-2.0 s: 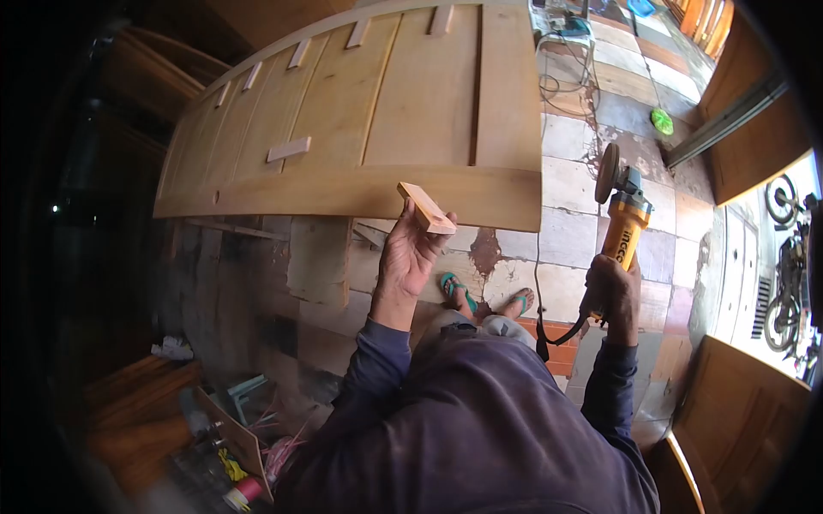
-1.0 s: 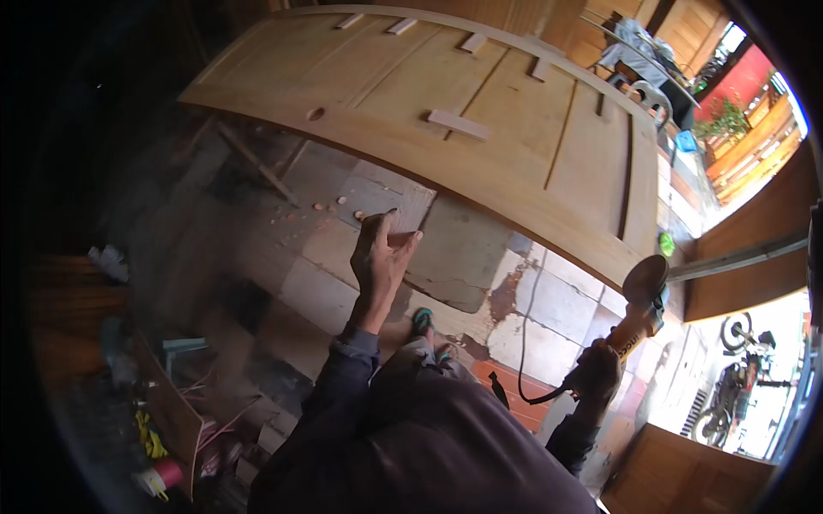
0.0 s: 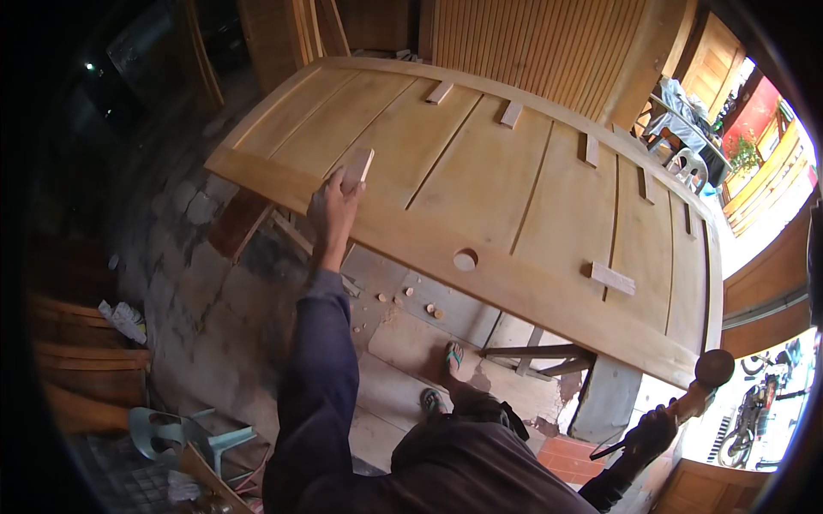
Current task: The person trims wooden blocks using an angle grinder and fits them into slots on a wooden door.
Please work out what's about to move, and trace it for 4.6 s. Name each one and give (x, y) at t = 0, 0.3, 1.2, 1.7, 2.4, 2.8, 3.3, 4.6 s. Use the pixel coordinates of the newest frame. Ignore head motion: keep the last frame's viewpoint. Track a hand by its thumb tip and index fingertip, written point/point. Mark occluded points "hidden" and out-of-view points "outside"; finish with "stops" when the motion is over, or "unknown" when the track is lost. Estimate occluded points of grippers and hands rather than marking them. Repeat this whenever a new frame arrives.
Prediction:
small wooden block: (358, 170) (354, 129) (384, 75) (383, 79) (379, 78) (378, 80) (376, 78) (535, 191)
yellow angle grinder: (689, 403) (678, 385) (684, 404) (690, 392) (699, 385) (688, 402) (697, 404) (634, 500)
left hand: (361, 187)/(344, 170) (358, 138)/(343, 132) (387, 80)/(380, 81) (380, 86)/(375, 82) (376, 89)/(364, 81) (374, 93)/(368, 86) (376, 88)/(361, 79) (523, 205)/(517, 186)
right hand: (691, 394)/(685, 387) (669, 399)/(665, 392) (661, 412)/(654, 406) (669, 407)/(659, 401) (665, 408)/(656, 403) (655, 416)/(650, 411) (659, 426)/(649, 422) (620, 499)/(616, 491)

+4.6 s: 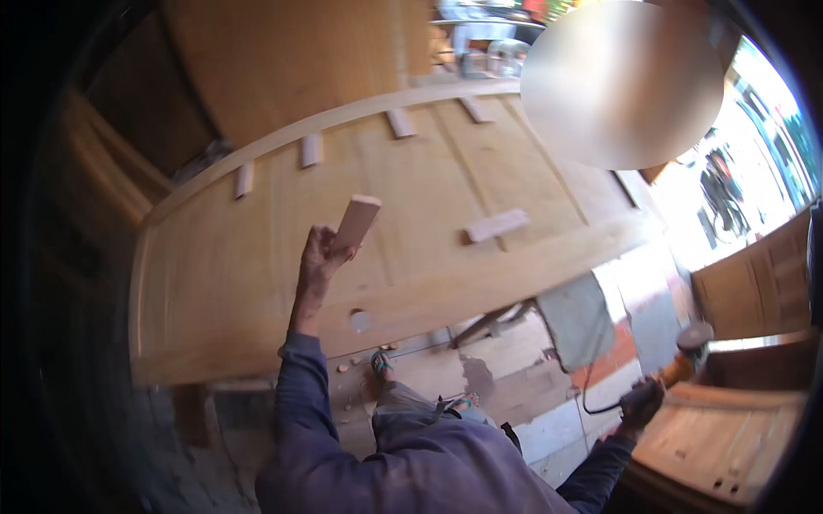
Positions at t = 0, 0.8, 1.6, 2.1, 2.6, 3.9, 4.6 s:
small wooden block: (355, 226) (563, 243) (568, 254) (663, 224) stops
yellow angle grinder: (673, 371) (698, 348) (700, 293) (702, 261) (698, 244) (690, 240) (692, 238)
left hand: (353, 248)/(336, 235) (557, 254)/(552, 248) (563, 258)/(560, 249) (658, 228)/(659, 221) (657, 227)/(663, 215) stops
right hand: (659, 381)/(650, 377) (693, 350)/(687, 343) (697, 299)/(690, 296) (699, 269)/(696, 268) (703, 254)/(693, 249) stops

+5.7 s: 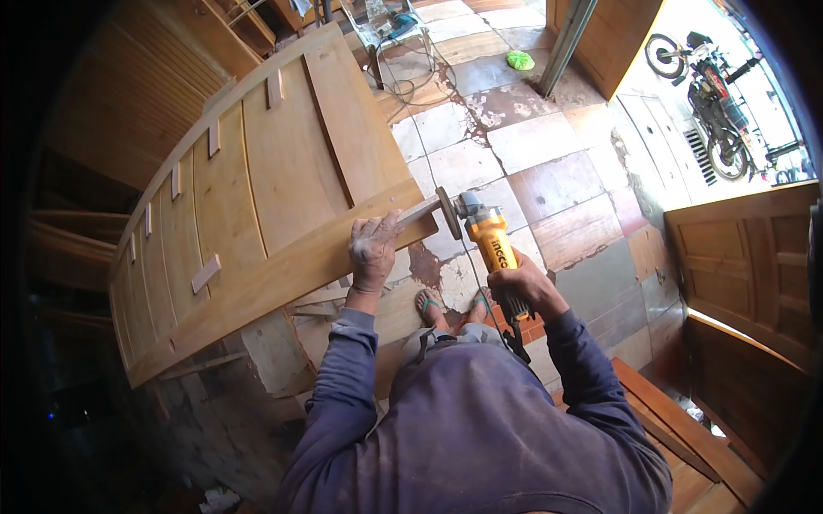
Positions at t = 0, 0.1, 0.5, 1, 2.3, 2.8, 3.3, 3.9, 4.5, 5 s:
small wooden block: (414, 213) (414, 214) (414, 215) (415, 215) (416, 214) (415, 214) (364, 290) (260, 406) (204, 398) (176, 398)
yellow angle grinder: (494, 247) (494, 246) (495, 245) (497, 248) (496, 248) (499, 248) (525, 259) (451, 330) (272, 325) (216, 311)
left hand: (401, 228)/(399, 210) (402, 229)/(400, 211) (401, 230)/(399, 212) (402, 229)/(400, 211) (402, 230)/(399, 212) (402, 230)/(398, 212) (361, 308)/(347, 297) (259, 424)/(258, 397) (222, 404)/(191, 407) (190, 405)/(169, 406)
right hand: (492, 277)/(488, 262) (493, 277)/(490, 261) (495, 277)/(490, 260) (496, 277)/(490, 260) (496, 279)/(491, 263) (500, 276)/(495, 264) (522, 287)/(522, 284) (448, 356)/(439, 320) (273, 343)/(278, 318) (221, 335)/(228, 305)

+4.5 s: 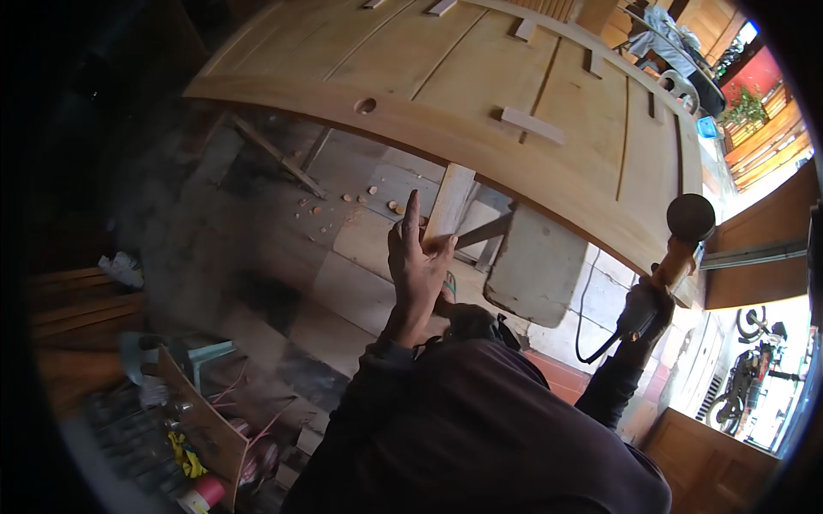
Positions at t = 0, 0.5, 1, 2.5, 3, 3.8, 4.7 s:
small wooden block: (447, 208) (335, 151) (281, 106) (305, 19) outside stops
yellow angle grinder: (669, 270) (647, 205) (632, 193) (531, 96) (561, 105) (565, 120) (581, 132)
left hand: (449, 239)/(413, 194) (341, 179)/(306, 145) (266, 117)/(279, 114) (302, 28)/(300, 27) (326, 4)/(323, 6) (321, 8)/(317, 8) (305, 18)/(300, 23)
right hand: (663, 280)/(654, 264) (640, 224)/(631, 205) (625, 159)/(627, 150) (552, 61)/(567, 72) (547, 98)/(562, 114) (542, 119)/(555, 135) (581, 114)/(585, 124)

